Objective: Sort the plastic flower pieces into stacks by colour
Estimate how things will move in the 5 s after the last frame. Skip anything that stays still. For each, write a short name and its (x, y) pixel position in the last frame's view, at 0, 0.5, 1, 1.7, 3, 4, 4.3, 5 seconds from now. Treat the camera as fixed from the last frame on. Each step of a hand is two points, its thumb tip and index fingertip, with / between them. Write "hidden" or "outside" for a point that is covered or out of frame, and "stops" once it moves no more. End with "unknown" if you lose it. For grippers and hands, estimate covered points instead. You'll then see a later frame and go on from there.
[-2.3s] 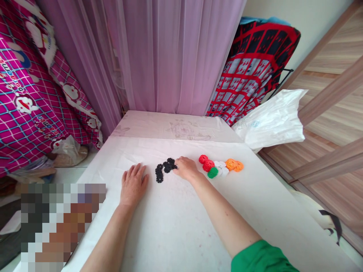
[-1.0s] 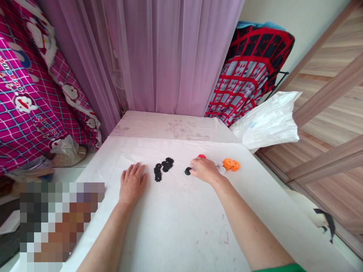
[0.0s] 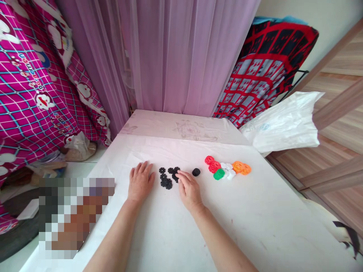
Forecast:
black plastic flower piece: (165, 181) (165, 183) (200, 169) (197, 171) (196, 171) hidden hidden hidden
black plastic flower piece: hidden hidden (178, 179) (178, 179) (176, 181) (199, 169) stops
right hand: (179, 180)/(172, 175) (163, 185)/(163, 181) (200, 170)/(200, 167) (198, 171)/(199, 168) (175, 183)/(177, 178) (198, 169)/(200, 167) (196, 170)/(199, 168) (200, 175)/(199, 171)

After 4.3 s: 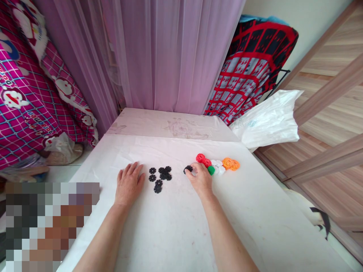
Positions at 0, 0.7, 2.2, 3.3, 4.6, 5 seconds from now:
black plastic flower piece: (168, 177) (168, 177) (169, 177) (188, 169) (187, 169) hidden
black plastic flower piece: (163, 177) (163, 177) (163, 177) (163, 177) (164, 180) (180, 177)
right hand: (188, 169)/(190, 167) (191, 173)/(190, 169) (168, 181)/(168, 176) (188, 173)/(190, 167) (166, 182)/(162, 178) (180, 180)/(180, 175)

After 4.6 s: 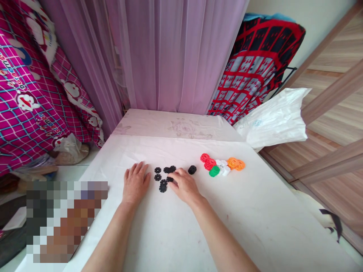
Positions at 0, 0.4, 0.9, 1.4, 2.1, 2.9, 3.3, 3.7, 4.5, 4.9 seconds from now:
black plastic flower piece: (170, 179) (185, 176) (194, 167) (193, 168) (193, 168) (193, 168) hidden hidden hidden hidden
black plastic flower piece: hidden (171, 175) (171, 175) (171, 175) (171, 175) (171, 175) (175, 181) (194, 166) stops
right hand: (171, 181)/(167, 177) (185, 179)/(185, 174) (192, 168)/(194, 166) (180, 188)/(177, 190) (196, 175)/(199, 162) (170, 178)/(172, 174) (176, 184)/(176, 180) (195, 168)/(196, 166) (178, 181)/(174, 175) (175, 176)/(168, 171)

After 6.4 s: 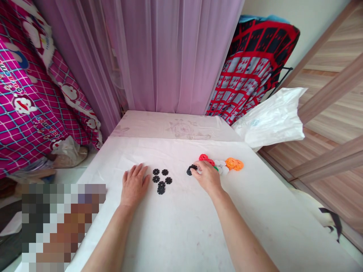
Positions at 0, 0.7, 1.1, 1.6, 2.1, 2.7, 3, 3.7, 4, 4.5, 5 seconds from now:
black plastic flower piece: (168, 181) (168, 181) (168, 181) (168, 181) (168, 181) (172, 179) (183, 185) (194, 167) stops
black plastic flower piece: (165, 172) (165, 172) (165, 172) (165, 172) (165, 172) (165, 172) (165, 172) (165, 172) (165, 172) (178, 171) (180, 178)
black plastic flower piece: (156, 179) (156, 179) (156, 179) (156, 179) (156, 179) (159, 179) (162, 178) (170, 177) stops
black plastic flower piece: (156, 172) (156, 172) (156, 172) (156, 172) (156, 172) (158, 172) (162, 171) (172, 170) stops
right hand: (193, 169)/(193, 166) (199, 173)/(196, 172) (197, 174)/(196, 174) (197, 175)/(196, 176) (177, 188)/(176, 192) (168, 181)/(169, 177) (179, 187)/(179, 183) (192, 169)/(192, 167) (192, 171)/(191, 167) (180, 179)/(177, 172) (179, 180)/(181, 177)

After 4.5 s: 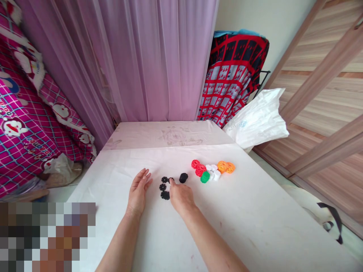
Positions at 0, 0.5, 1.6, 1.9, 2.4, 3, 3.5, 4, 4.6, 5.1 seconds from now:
black plastic flower piece: (171, 180) (173, 187) (184, 176) (184, 176) (184, 176) hidden hidden hidden hidden hidden
black plastic flower piece: (167, 196) (167, 196) (167, 196) (167, 196) (167, 196) (183, 180) (185, 174) (184, 175) (184, 175) hidden
black plastic flower piece: (164, 194) (164, 194) (164, 194) (164, 194) (164, 194) (164, 194) (164, 194) (164, 194) (173, 187) (184, 174)
right hand: (173, 188)/(171, 181) (173, 189)/(174, 186) (194, 183)/(192, 184) (190, 183)/(189, 182) (169, 200)/(171, 193) (181, 184)/(181, 180) (184, 177)/(185, 173) (171, 197)/(170, 195) (174, 190)/(174, 187) (185, 176)/(186, 173)

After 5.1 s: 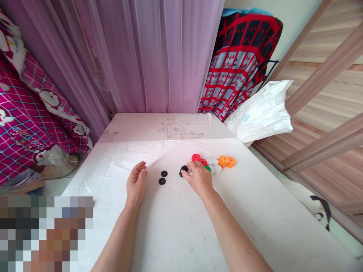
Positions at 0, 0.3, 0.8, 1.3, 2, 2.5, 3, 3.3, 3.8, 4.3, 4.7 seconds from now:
black plastic flower piece: (162, 181) (162, 181) (163, 181) (185, 169) (185, 169) (185, 169) hidden hidden hidden hidden hidden
black plastic flower piece: (164, 173) (164, 173) (164, 173) (164, 173) (164, 173) (165, 185) (185, 168) (185, 168) (185, 168) (185, 167) (191, 166)
right hand: (185, 170)/(186, 167) (181, 178)/(179, 179) (162, 183)/(165, 180) (185, 172)/(186, 170) (166, 180)/(167, 177) (164, 186)/(167, 184) (186, 170)/(187, 167) (190, 178)/(187, 177) (188, 178)/(184, 180) (180, 184)/(178, 176) (184, 180)/(183, 174)

